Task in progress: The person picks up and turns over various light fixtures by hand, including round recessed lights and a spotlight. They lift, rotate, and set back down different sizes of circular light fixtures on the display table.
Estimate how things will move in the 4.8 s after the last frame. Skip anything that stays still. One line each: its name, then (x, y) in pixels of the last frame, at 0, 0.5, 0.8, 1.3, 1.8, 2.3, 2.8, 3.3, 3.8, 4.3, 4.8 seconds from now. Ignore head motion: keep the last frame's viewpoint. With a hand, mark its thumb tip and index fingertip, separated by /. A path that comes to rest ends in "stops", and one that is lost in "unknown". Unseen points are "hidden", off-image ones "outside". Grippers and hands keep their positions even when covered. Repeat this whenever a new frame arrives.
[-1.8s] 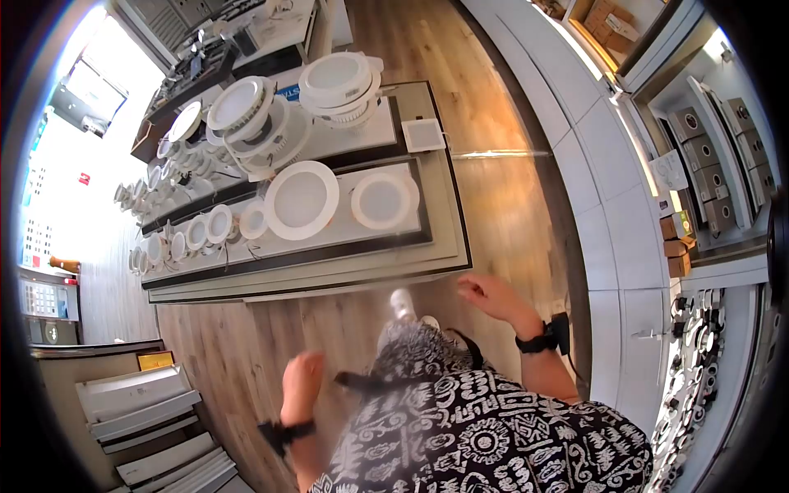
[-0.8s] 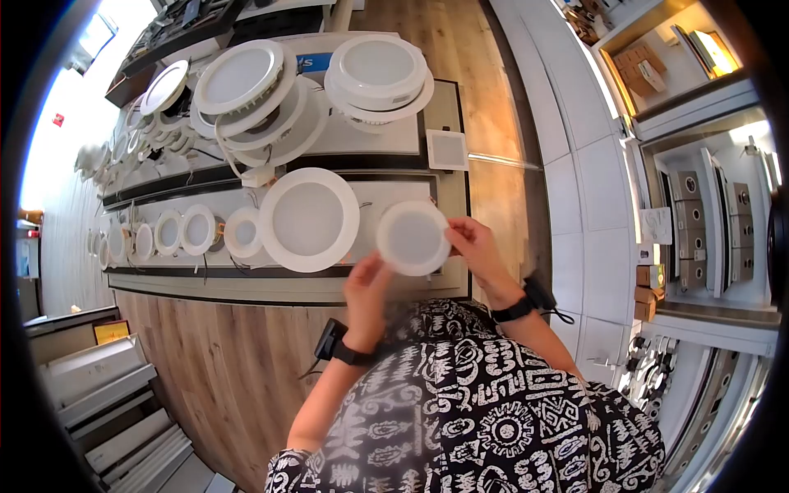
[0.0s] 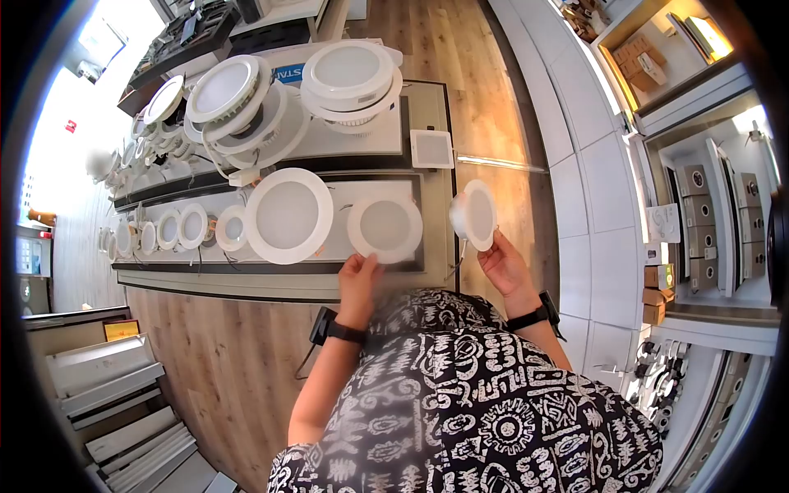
medium white round downlight with orange clips: (476, 214) (517, 207) (519, 207) (487, 209) (436, 211) (387, 215) stops
medium flat white round downlight: (385, 227) (446, 252) (446, 254) (386, 236) (379, 225) (356, 221) hidden hidden hidden hidden hidden
large white round downlight: (288, 216) (288, 216) (288, 216) (288, 216) (288, 216) (288, 216) (288, 216) (288, 216) (288, 214) (290, 208) (370, 221)
left hand: (371, 255)/(372, 259) (426, 288)/(418, 298) (424, 291)/(416, 301) (366, 264)/(363, 269) (363, 250)/(361, 253) (356, 251)/(348, 253) (361, 242)/(366, 247) (347, 251)/(350, 258) (285, 256)/(298, 263) (287, 256)/(294, 259) (348, 287)/(358, 283)
right hand: (499, 231)/(492, 227) (525, 230)/(517, 222) (522, 230)/(513, 221) (504, 222)/(491, 213) (469, 221)/(458, 215) (425, 216)/(420, 214) (416, 218)/(412, 216) (437, 219)/(433, 214) (445, 223)/(441, 222) (426, 229)/(419, 229) (409, 242)/(398, 224)

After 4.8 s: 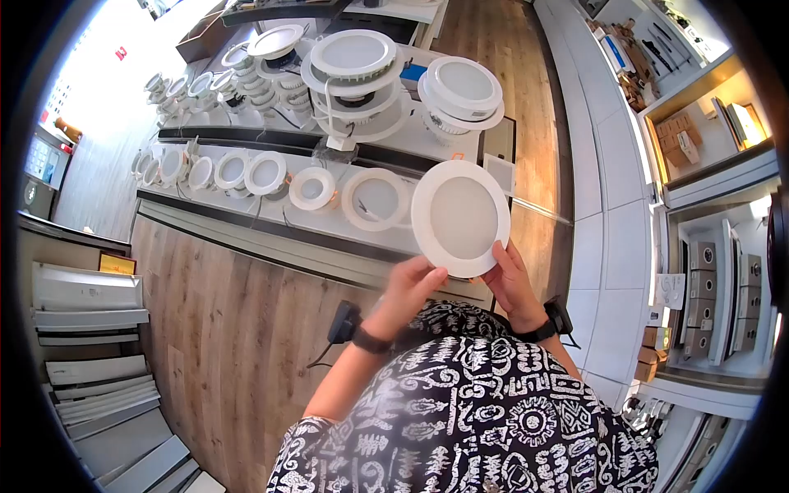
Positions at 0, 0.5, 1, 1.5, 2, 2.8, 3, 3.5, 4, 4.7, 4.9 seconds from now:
large white round downlight: (461, 218) (484, 217) (519, 228) (425, 217) (386, 230) (390, 249) (385, 247) (382, 196) (436, 237) (483, 281) (475, 263)
medium white downlight with finned heat sink and cable: (375, 200) (374, 199) (371, 216) (319, 304) (227, 270) (247, 182) (248, 180) (259, 163) (308, 222) (374, 203) (373, 197)
left hand: (443, 268)/(450, 267) (361, 219)/(351, 210) (361, 243)/(355, 230) (310, 334)/(316, 318) (237, 308)/(239, 288) (245, 213)/(255, 207) (249, 211)/(256, 201) (258, 192)/(261, 182) (300, 242)/(308, 230) (362, 219)/(366, 207) (363, 214)/(366, 202)
right hand: (500, 243)/(487, 227) (510, 249)/(499, 234) (526, 266)/(501, 249) (463, 246)/(433, 244) (415, 250)/(405, 243) (406, 279)/(394, 267) (401, 274)/(393, 260) (396, 218)/(377, 215) (434, 260)/(414, 244) (471, 310)/(452, 280) (465, 293)/(448, 268)

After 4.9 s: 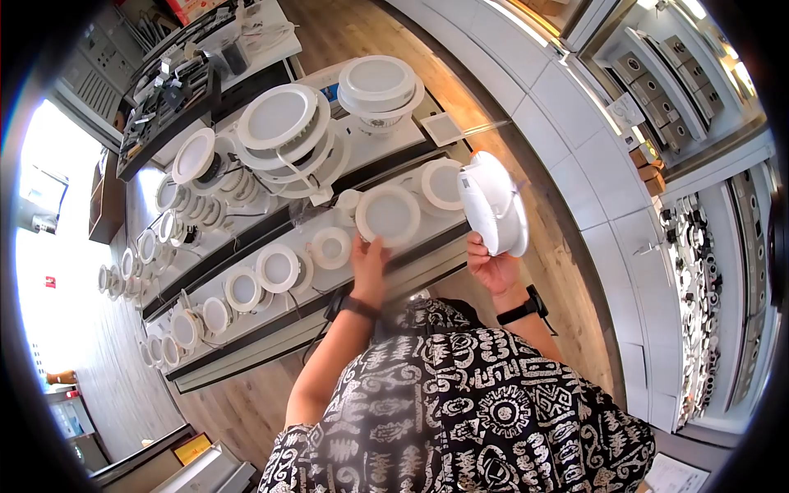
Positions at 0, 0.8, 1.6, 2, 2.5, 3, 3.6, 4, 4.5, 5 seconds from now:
large white round downlight: (493, 205) (440, 189) (434, 199) (415, 205) (393, 206) (393, 208) (387, 213) stops
small white spotlight with deep cylindrical body: (330, 248) (330, 248) hidden hidden (333, 205) (326, 209) (309, 204) (305, 203) (288, 200) (329, 256)
left hand: (379, 237)/(372, 226) (351, 242)/(351, 233) (352, 207)/(354, 188) (352, 215)/(349, 194) (342, 220)/(325, 198) (334, 223)/(312, 206) (310, 215)/(288, 209) (297, 211)/(287, 207) (270, 223)/(272, 208) (343, 262)/(342, 238)
right hand: (505, 229)/(480, 222) (475, 214)/(454, 212) (470, 221)/(449, 219) (453, 221)/(435, 219) (431, 217)/(418, 212) (430, 217)/(417, 212) (421, 221)/(418, 203) (421, 221)/(420, 208) (423, 221)/(422, 208) (387, 238)/(376, 225)

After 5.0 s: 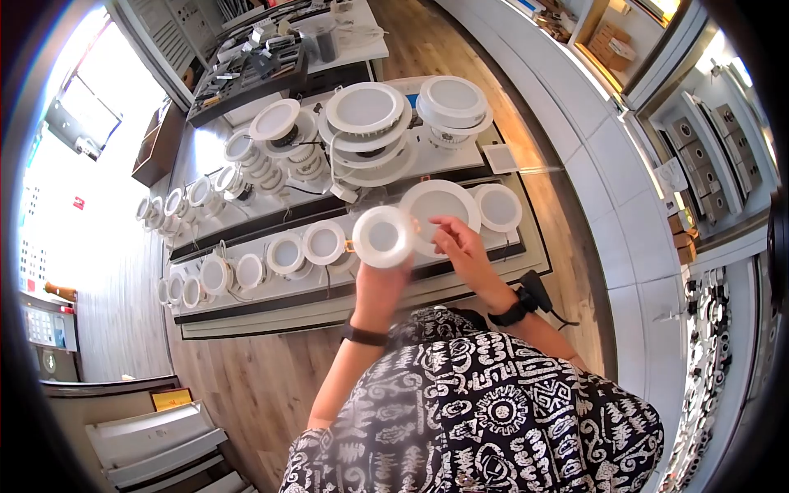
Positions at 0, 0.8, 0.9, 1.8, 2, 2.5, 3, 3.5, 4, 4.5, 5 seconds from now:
small white spotlight with deep cylindrical body: (383, 237) (438, 268) (444, 265) (564, 231) (562, 228) (543, 211) (545, 214) (557, 227) (515, 207) (492, 220) (466, 215)
small white downlight with orange clips: hidden (378, 238) (378, 238) (378, 238) (378, 238) (378, 238) (378, 238) (378, 238) (378, 238) (374, 260) (342, 266)
left hand: (395, 244)/(398, 225) (380, 280)/(394, 276) (366, 282)/(378, 279) (417, 231)/(422, 225) (418, 229)/(425, 223) (417, 229)/(423, 226) (417, 229)/(422, 225) (414, 252)/(418, 248) (377, 250)/(376, 256) (368, 285)/(367, 285) (340, 294)/(340, 289)
right hand: (439, 233)/(431, 221) (459, 263)/(448, 258) (466, 261)/(453, 256) (573, 245)/(564, 238) (571, 241)/(563, 241) (551, 222)/(544, 223) (553, 224)/(547, 223) (563, 240)/(556, 240) (538, 217)/(523, 213) (514, 220)/(494, 216) (488, 218)/(467, 214)

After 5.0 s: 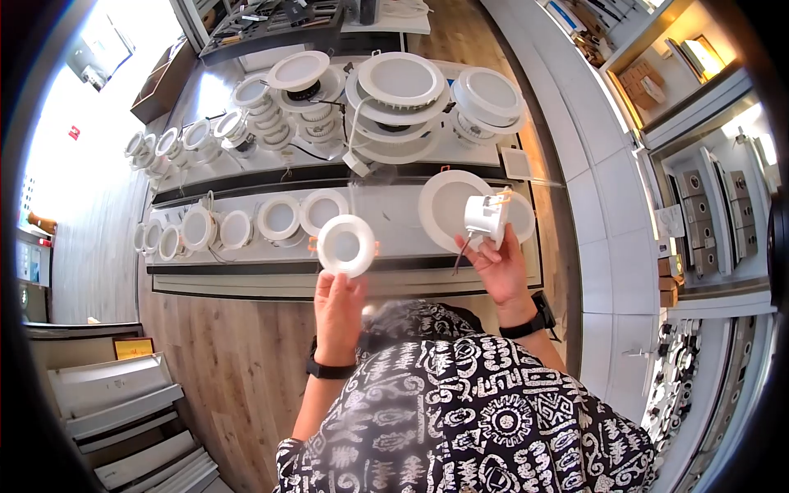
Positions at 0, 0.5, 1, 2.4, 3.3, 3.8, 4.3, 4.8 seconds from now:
small white spotlight with deep cylindrical body: (488, 217) (392, 216) (396, 189) (455, 211) (488, 211) (451, 223) (390, 211) (381, 208)
small white downlight with orange clips: (345, 245) (309, 267) (321, 269) (348, 252) (383, 268) (384, 233) (374, 223) hidden
left hand: (337, 276)/(338, 270) (309, 298)/(306, 296) (317, 300)/(313, 296) (338, 280)/(332, 250) (388, 296)/(373, 259) (393, 248)/(378, 224) (387, 240)/(366, 220) (375, 232)/(366, 217)
right hand: (509, 225)/(489, 216) (417, 213)/(402, 215) (418, 195)/(405, 196) (491, 210)/(462, 213) (512, 220)/(489, 210) (489, 221)/(467, 215) (416, 217)/(407, 219) (401, 215)/(393, 213)

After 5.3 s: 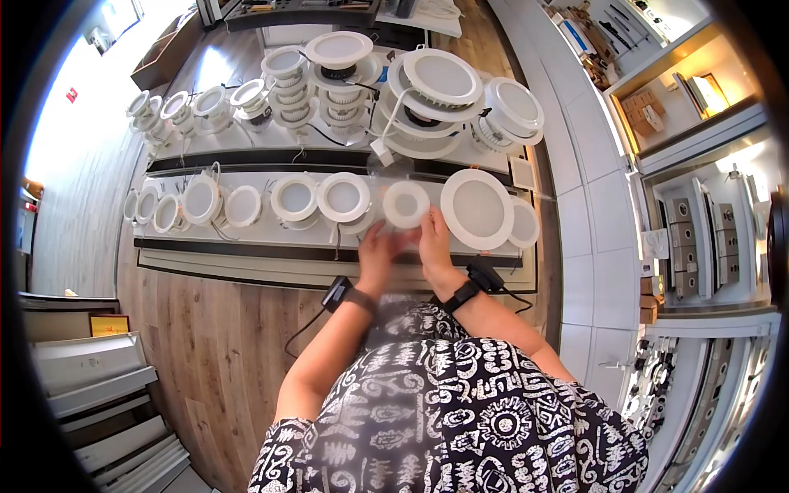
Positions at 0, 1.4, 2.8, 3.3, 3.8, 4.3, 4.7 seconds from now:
small white downlight with ribbed heat sink and white cable: (343, 197) (343, 197) (347, 198) (350, 199) (362, 186) (434, 208) (435, 219)
small white round downlight with frosted face: hidden hidden hidden hidden (324, 202) (340, 202) (320, 222)
left hand: (386, 231)/(386, 221) (389, 224)/(390, 228) (299, 235)/(313, 235) (288, 222)/(300, 227) (306, 245)/(315, 249) (339, 224)/(341, 230) (316, 249)/(324, 252)
right hand: (427, 213)/(418, 206) (415, 212)/(412, 223) (363, 208)/(366, 200) (359, 205)/(366, 198) (384, 200)/(376, 195) (436, 229)/(426, 234) (442, 241)/(431, 248)

